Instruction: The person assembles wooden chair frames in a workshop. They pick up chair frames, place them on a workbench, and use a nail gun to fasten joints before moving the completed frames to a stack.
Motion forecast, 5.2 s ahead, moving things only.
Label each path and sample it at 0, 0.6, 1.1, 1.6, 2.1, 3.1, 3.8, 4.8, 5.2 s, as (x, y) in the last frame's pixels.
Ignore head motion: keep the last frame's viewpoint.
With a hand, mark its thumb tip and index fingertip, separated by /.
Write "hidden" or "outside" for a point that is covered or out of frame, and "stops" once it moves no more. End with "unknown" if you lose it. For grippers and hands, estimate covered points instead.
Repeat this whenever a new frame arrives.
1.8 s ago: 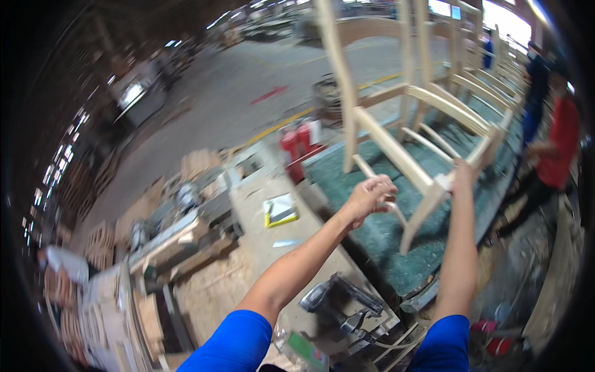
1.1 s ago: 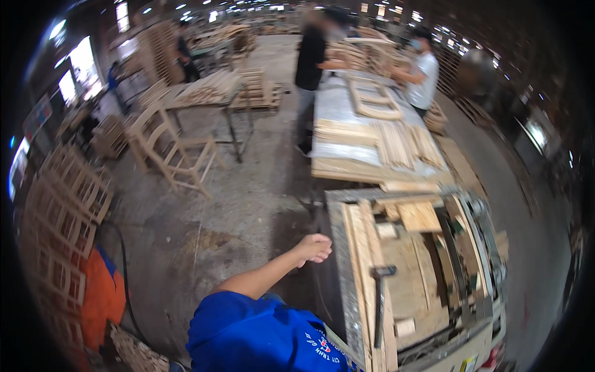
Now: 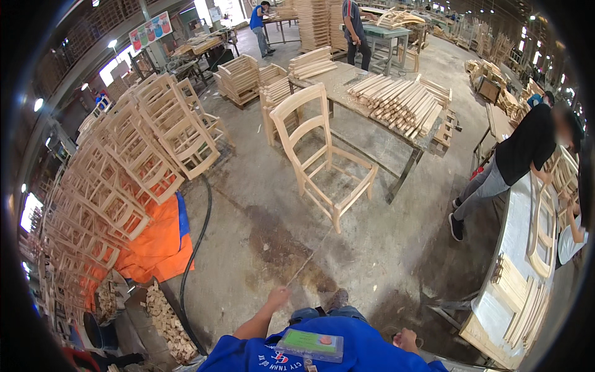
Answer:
light wooden chair frame: (324, 163) (324, 163) (324, 163) (367, 205) outside hidden hidden hidden outside
left hand: (295, 287)/(293, 289) (308, 129)/(302, 125) (363, 199)/(364, 194) (380, 180)/(382, 174) unknown
right hand: (403, 328)/(400, 330) (362, 316)/(359, 318) (271, 309)/(269, 309) (282, 348)/(285, 349) outside unknown

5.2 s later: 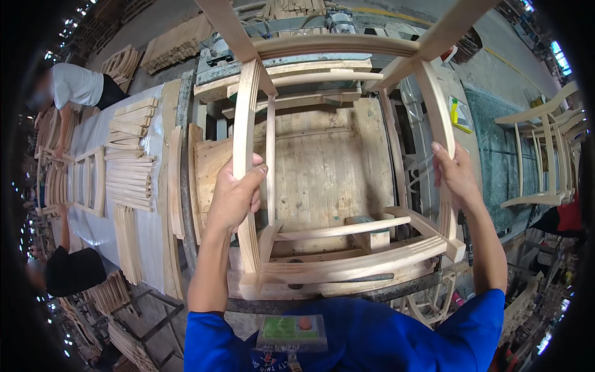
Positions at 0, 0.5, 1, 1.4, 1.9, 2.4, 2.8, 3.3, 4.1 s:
light wooden chair frame: (342, 135) (322, 129) (307, 145) (297, 149) (297, 148) (300, 145) (301, 141) (299, 141) (300, 136)
black rubber mallet: (351, 278) (351, 278) (351, 278) (351, 278) (351, 278) (351, 278) (351, 278) (351, 278) (322, 279)
left hand: (263, 169)/(260, 163) (268, 157)/(268, 159) (248, 177)/(236, 154) (240, 185)/(229, 161) (243, 184)/(226, 161) (242, 181)/(223, 161) (241, 180)/(223, 162) stops
right hand: (434, 144)/(434, 151) (379, 140)/(381, 142) (366, 169)/(369, 156) (359, 171)/(362, 159) (361, 176)/(363, 167) (373, 170)/(379, 161) (458, 243)/(462, 250) (450, 245)/(458, 249) (363, 285)/(363, 273)

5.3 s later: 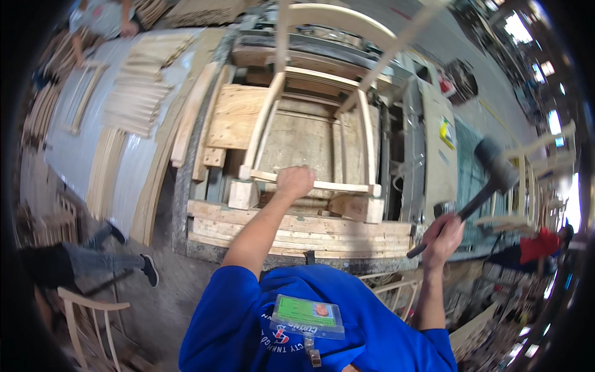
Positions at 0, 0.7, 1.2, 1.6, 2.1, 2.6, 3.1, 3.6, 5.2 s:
black rubber mallet: (476, 195) (310, 247) (315, 247) stops
dark gray pneumatic nail gun: (444, 212) (444, 212) (444, 214) (441, 228) (455, 207) (389, 176) (382, 181) (373, 165) (323, 96)
left hand: (313, 170)/(306, 176) (315, 180)/(315, 178) (312, 174)/(305, 177) (306, 175)/(301, 177) (378, 190)/(375, 184) (387, 174)/(399, 181) (377, 173)/(394, 178) (347, 154)/(364, 160) (295, 104)/(307, 100)
right hand: (454, 217)/(441, 225) (335, 255)/(333, 244) (437, 221)/(443, 212) (440, 231)/(451, 219) (459, 196)/(456, 204) (371, 150)/(375, 162) (350, 158)/(358, 170) (354, 150)/(364, 152) (323, 103)/(306, 99)

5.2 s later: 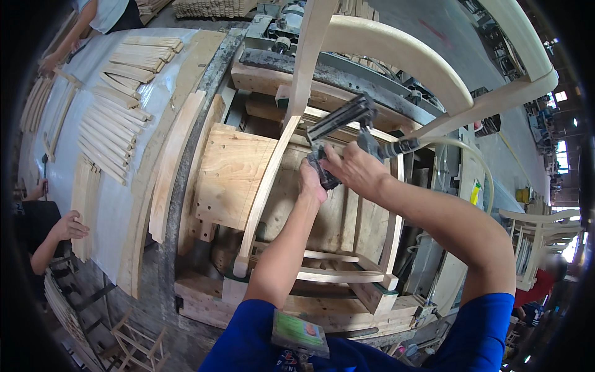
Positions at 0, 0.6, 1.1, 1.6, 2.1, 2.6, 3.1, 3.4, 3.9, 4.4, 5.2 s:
dark gray pneumatic nail gun: (346, 141) (335, 131) (360, 213) (298, 254) (290, 254) (287, 257) (307, 244) (319, 202) (298, 174) (292, 171) (273, 228)
left hand: (308, 153)/(325, 150) (302, 148)/(320, 139) (323, 227)/(335, 228) (281, 262)/(291, 258) (267, 263)/(275, 261) (261, 272)/(269, 267) (291, 255)/(296, 256) (307, 192)/(292, 185) (279, 151)/(266, 136) stops
right hand: (348, 170)/(325, 158) (336, 164)/(323, 150) (358, 222)/(350, 202) (317, 230)/(298, 236) (303, 229)/(289, 238) (299, 234)/(284, 244) (318, 228)/(308, 235) (321, 189)/(320, 203) (297, 161)/(296, 174) (292, 160)/(287, 169) (273, 227)/(279, 221)

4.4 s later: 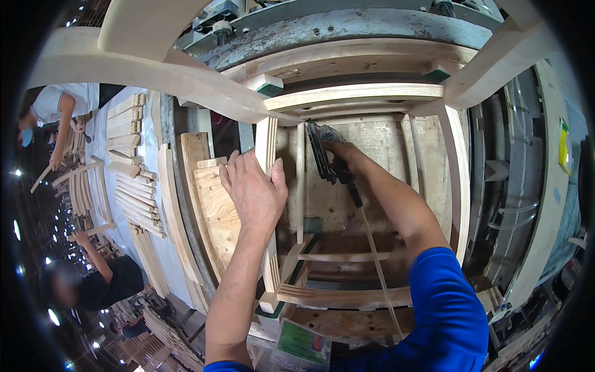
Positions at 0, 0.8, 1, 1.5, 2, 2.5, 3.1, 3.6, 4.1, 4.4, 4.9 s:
dark gray pneumatic nail gun: (329, 154) (326, 225) (325, 225) (333, 218) (393, 157) (393, 157) (360, 172) (397, 199) (395, 200) (404, 206) (426, 331)
left hand: (277, 165)/(255, 150) (279, 163)/(258, 152) (278, 163)/(257, 153) (275, 167)/(255, 157) (277, 165)/(256, 153) (276, 165)/(253, 154) (268, 168)/(247, 155) (279, 162)/(261, 149) (280, 162)/(260, 148) (284, 159)/(265, 143) (277, 158)/(255, 141)
right hand: (323, 142)/(324, 152) (325, 224)/(334, 213) (321, 224)/(330, 214) (328, 213)/(334, 206) (396, 137)/(379, 148) (400, 138)/(385, 149) (364, 157)/(371, 167) (393, 206)/(390, 202) (394, 218)/(392, 213) (389, 216)/(388, 207) (445, 296)/(444, 270)

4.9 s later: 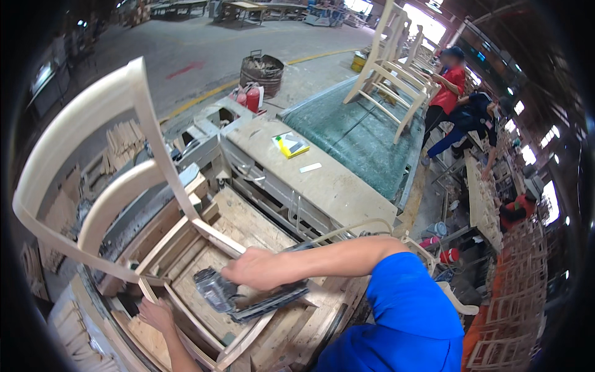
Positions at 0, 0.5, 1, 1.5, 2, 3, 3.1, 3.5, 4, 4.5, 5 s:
light wooden chair frame: (181, 251) (181, 251) (181, 251) (181, 251) (181, 251) (182, 249) (173, 264) (175, 255) (182, 290) hidden hidden
dark gray pneumatic nail gun: (244, 293) (372, 182) (369, 204) (369, 204) (369, 204) (369, 204) (369, 204) hidden hidden hidden hidden
left hand: (159, 300)/(144, 297) (160, 302)/(147, 299) (159, 305)/(136, 298) (174, 326)/(146, 316) (174, 324)/(147, 312) (166, 321)/(147, 312) (164, 319)/(150, 310) (169, 312)/(156, 305) (176, 369)/(135, 354) unknown
right hand: (252, 279)/(234, 271) (370, 191)/(367, 181) (332, 218)/(334, 208) (338, 242)/(344, 222) (362, 219)/(364, 205) (237, 263)/(240, 249) (239, 256)/(240, 252) (260, 231)/(262, 230) (270, 243)/(258, 210) unknown

